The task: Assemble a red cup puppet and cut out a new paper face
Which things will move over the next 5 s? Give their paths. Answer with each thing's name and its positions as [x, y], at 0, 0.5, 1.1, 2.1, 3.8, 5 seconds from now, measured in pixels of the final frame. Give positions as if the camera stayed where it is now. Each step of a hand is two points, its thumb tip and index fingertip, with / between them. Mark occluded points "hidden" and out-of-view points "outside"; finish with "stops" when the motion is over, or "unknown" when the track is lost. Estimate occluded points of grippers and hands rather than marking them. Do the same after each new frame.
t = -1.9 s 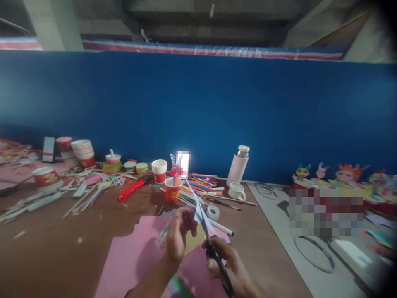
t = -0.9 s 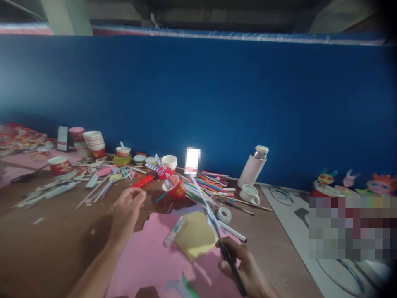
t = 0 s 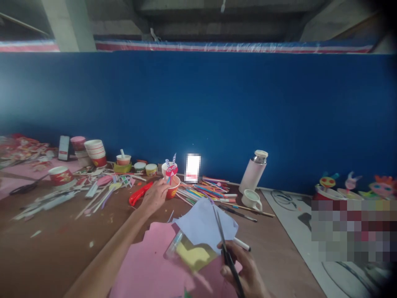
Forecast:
black-handled scissors: [225, 248] [224, 249] [223, 250] [224, 252] [223, 254] [213, 269]
light blue paper sheet: [206, 224] [207, 225] [208, 224] [208, 225] [208, 225] [226, 230]
red cup rabbit puppet: [172, 187] [173, 187] [177, 187] [177, 190] [169, 191] [230, 197]
left hand: [167, 189]/[172, 189] [167, 187]/[172, 190] [164, 189]/[174, 181] [165, 191]/[172, 188] [158, 183]/[163, 181] [218, 191]/[221, 194]
right hand: [222, 268]/[221, 249] [221, 271]/[219, 251] [220, 270]/[218, 252] [221, 271]/[218, 253] [220, 273]/[218, 254] outside/[215, 279]

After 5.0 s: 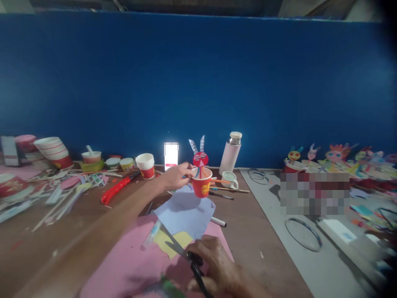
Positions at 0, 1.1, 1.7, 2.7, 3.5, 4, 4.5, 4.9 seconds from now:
black-handled scissors: [184, 254] [185, 253] [184, 255] [181, 253] [188, 248] [192, 240] [196, 236] [221, 215]
red cup rabbit puppet: [201, 182] [231, 191] [180, 183] [128, 185] [132, 185] stops
left hand: [191, 178]/[195, 180] [221, 187]/[225, 190] [170, 179]/[175, 179] [124, 178]/[122, 181] [159, 212]/[164, 224] [148, 260]/[148, 274] [165, 232]/[172, 231] [174, 216]/[171, 206]
right hand: [191, 295]/[187, 262] [188, 297]/[187, 260] [189, 294]/[187, 261] [182, 292]/[187, 266] [183, 272]/[189, 260] [189, 258]/[189, 247] [193, 251]/[191, 243] [220, 220]/[212, 218]

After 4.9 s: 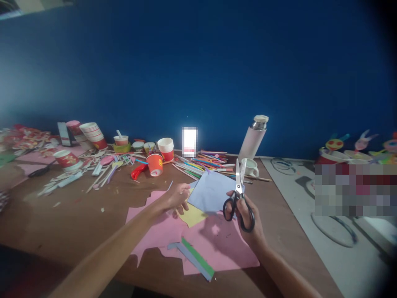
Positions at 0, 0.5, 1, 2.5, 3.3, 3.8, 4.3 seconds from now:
black-handled scissors: [239, 194] [256, 187] [253, 185] [229, 200] [249, 184] [244, 190] [211, 223]
light blue paper sheet: [213, 192] [218, 194] [219, 194] [201, 230] [216, 192] [189, 185] [183, 184]
left hand: [192, 193]/[189, 185] [195, 195]/[196, 185] [202, 195]/[199, 191] [187, 191]/[187, 190] [198, 211]/[198, 214] [189, 197]/[186, 201] [181, 194]/[181, 195]
right hand: [238, 198]/[229, 196] [258, 191]/[245, 188] [253, 189]/[242, 189] [224, 215]/[219, 201] [237, 192]/[240, 187] [243, 203]/[234, 192] [216, 238]/[208, 235]

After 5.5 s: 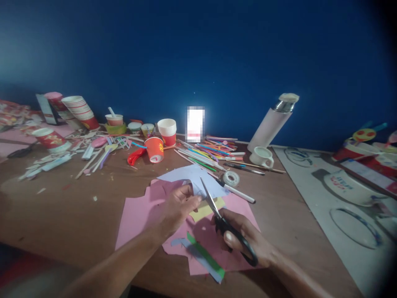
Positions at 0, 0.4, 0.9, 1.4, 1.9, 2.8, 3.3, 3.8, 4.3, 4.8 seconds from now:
light blue paper sheet: [195, 180] [198, 180] [201, 182] [208, 176] [208, 179] [198, 180] [197, 181] [196, 181] [196, 176] [195, 176]
left hand: [202, 197]/[199, 203] [205, 201]/[202, 205] [204, 203]/[205, 203] [207, 204]/[208, 208] [208, 205]/[208, 207] [206, 205]/[206, 207] [205, 206]/[205, 207] [204, 207]/[207, 208] [204, 203]/[208, 209] [201, 203]/[204, 207]
right hand: [225, 236]/[218, 231] [225, 235]/[217, 231] [228, 240]/[216, 233] [226, 238]/[210, 224] [225, 238]/[209, 223] [225, 237]/[213, 229] [224, 238]/[213, 230] [224, 240]/[214, 232] [222, 243]/[215, 233] [221, 247]/[214, 234]

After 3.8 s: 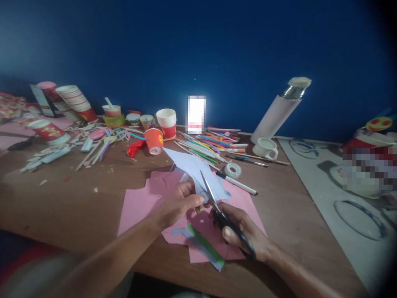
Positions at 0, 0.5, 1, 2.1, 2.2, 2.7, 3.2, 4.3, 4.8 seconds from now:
light blue paper sheet: [196, 172] [195, 167] [195, 167] [199, 163] [198, 163] [194, 165] [199, 175] stops
left hand: [204, 198]/[207, 200] [204, 195]/[208, 200] [201, 194]/[204, 198] [205, 192]/[205, 197] [204, 190]/[205, 196] [200, 191]/[203, 193] [200, 190]/[205, 194] [201, 194]/[203, 199] [201, 194]/[205, 199]
right hand: [224, 231]/[214, 223] [222, 235]/[215, 224] [220, 238]/[213, 225] [219, 234]/[213, 219] [219, 234]/[213, 221] [220, 234]/[215, 224] [220, 235]/[216, 225] stops

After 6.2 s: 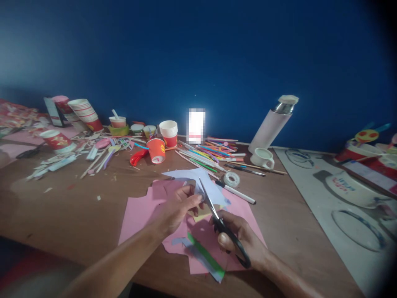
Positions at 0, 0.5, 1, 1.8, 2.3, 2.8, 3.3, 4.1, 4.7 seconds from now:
black-handled scissors: [216, 218] [215, 233] [226, 225] [218, 226] [218, 221] stops
light blue paper sheet: [200, 183] [193, 178] [193, 186] [205, 187] [210, 186] [217, 191] [216, 184] stops
left hand: [202, 196]/[203, 200] [178, 176]/[179, 180] [187, 193]/[191, 193] [187, 184]/[183, 189] [192, 183]/[186, 186] [197, 189]/[195, 193] [201, 198]/[199, 199] stops
right hand: [218, 243]/[214, 231] [220, 258]/[215, 249] [237, 251]/[219, 238] [229, 251]/[217, 244] [227, 244]/[215, 238] [223, 241]/[215, 233] [220, 244]/[218, 236] stops

